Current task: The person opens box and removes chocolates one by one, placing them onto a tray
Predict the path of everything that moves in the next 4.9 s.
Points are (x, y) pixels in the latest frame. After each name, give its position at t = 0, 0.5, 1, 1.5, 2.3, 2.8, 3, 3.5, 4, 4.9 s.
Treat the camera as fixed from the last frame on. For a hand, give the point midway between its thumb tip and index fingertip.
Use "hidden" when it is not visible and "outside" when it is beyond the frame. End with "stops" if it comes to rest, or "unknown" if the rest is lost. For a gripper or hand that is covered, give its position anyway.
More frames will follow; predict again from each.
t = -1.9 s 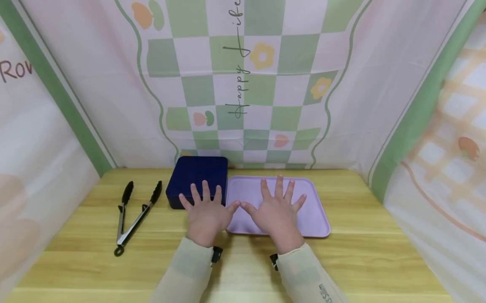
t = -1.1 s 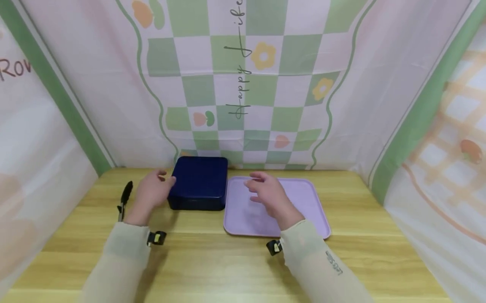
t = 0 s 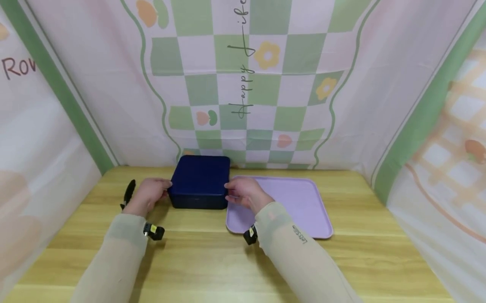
navy blue box lid: (200, 175) (203, 174) (202, 187) (195, 204) (184, 246) (186, 251) (186, 251) (189, 248) (192, 241) (191, 241)
left hand: (181, 182) (183, 181) (180, 188) (173, 197) (163, 239) (166, 246) (168, 245) (181, 264) (185, 256) (185, 256)
right hand: (236, 184) (240, 187) (241, 187) (238, 198) (225, 248) (230, 244) (228, 245) (224, 271) (226, 260) (261, 235)

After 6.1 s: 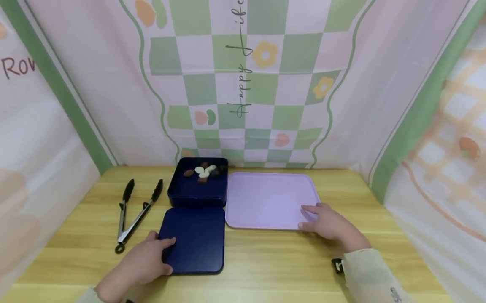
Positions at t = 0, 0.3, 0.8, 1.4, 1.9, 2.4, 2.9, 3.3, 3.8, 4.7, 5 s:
black-tipped metal tongs: (134, 213) (134, 213) (134, 213) (133, 213) (134, 210) (131, 205) (121, 192) (112, 189) (112, 190) (102, 191) (100, 188)
left hand: (184, 256) (184, 256) (177, 228) (142, 214) (137, 213) (129, 210) (118, 192) (103, 181) (108, 176) (91, 182) (88, 183)

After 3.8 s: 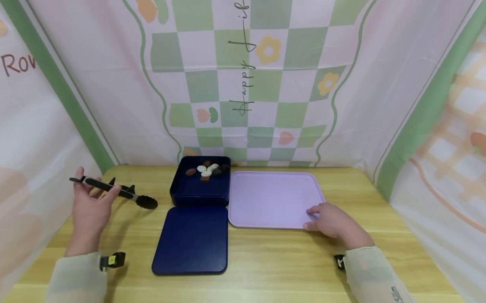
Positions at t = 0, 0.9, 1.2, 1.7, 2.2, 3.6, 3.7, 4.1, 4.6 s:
black-tipped metal tongs: (114, 189) (103, 190) (102, 188) (105, 183) (109, 182) (123, 178) (132, 177) (154, 162) (174, 162)
left hand: (110, 175) (93, 181) (89, 182) (90, 179) (93, 177) (112, 171) (120, 169) (150, 152) (171, 152)

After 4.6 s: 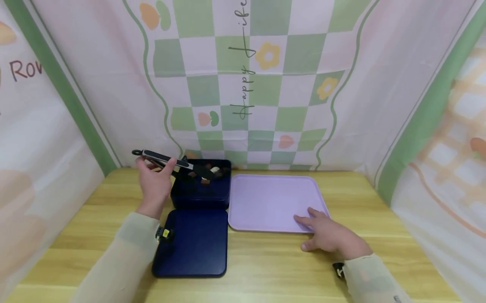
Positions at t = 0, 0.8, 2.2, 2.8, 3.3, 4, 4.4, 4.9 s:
black-tipped metal tongs: (175, 164) (188, 165) (195, 152) (231, 158) (240, 165) (236, 166) (234, 160) (193, 141)
square brown chocolate: (205, 181) (205, 181) (219, 174) (244, 174) (244, 180) stops
left hand: (172, 155) (192, 157) (196, 139) (241, 152) (249, 158) (246, 157) (241, 150) (199, 131)

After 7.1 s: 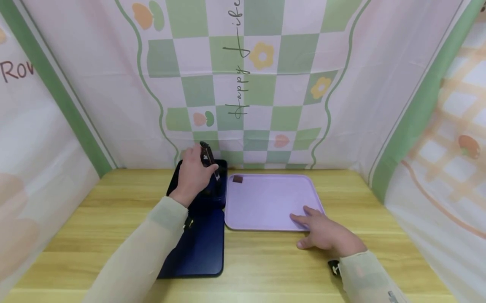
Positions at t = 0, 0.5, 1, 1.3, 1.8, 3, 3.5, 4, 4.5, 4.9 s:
black-tipped metal tongs: (209, 163) (196, 160) (190, 168) (190, 169) (195, 170) (199, 168) stops
round dark chocolate: (210, 188) (210, 188) (210, 188) (211, 193) (215, 191) (223, 188) (223, 186) stops
left hand: (221, 159) (207, 157) (202, 159) (202, 161) (205, 164) stops

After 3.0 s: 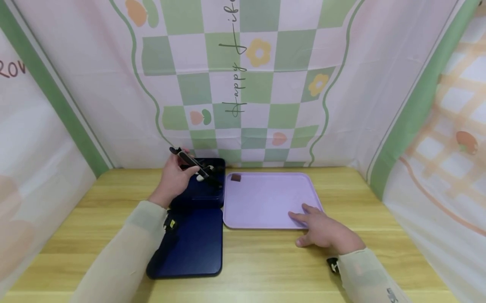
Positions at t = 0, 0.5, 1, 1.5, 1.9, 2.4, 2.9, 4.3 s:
black-tipped metal tongs: (196, 167) (195, 167) (192, 165) (195, 165) (195, 164) (193, 165) (197, 166) (266, 194)
round dark chocolate: (219, 187) (218, 186) (218, 186) (218, 185) (218, 185) (218, 186) (218, 184) (257, 174)
left hand: (204, 158) (205, 161) (202, 159) (205, 160) (205, 160) (204, 160) (206, 160) (278, 198)

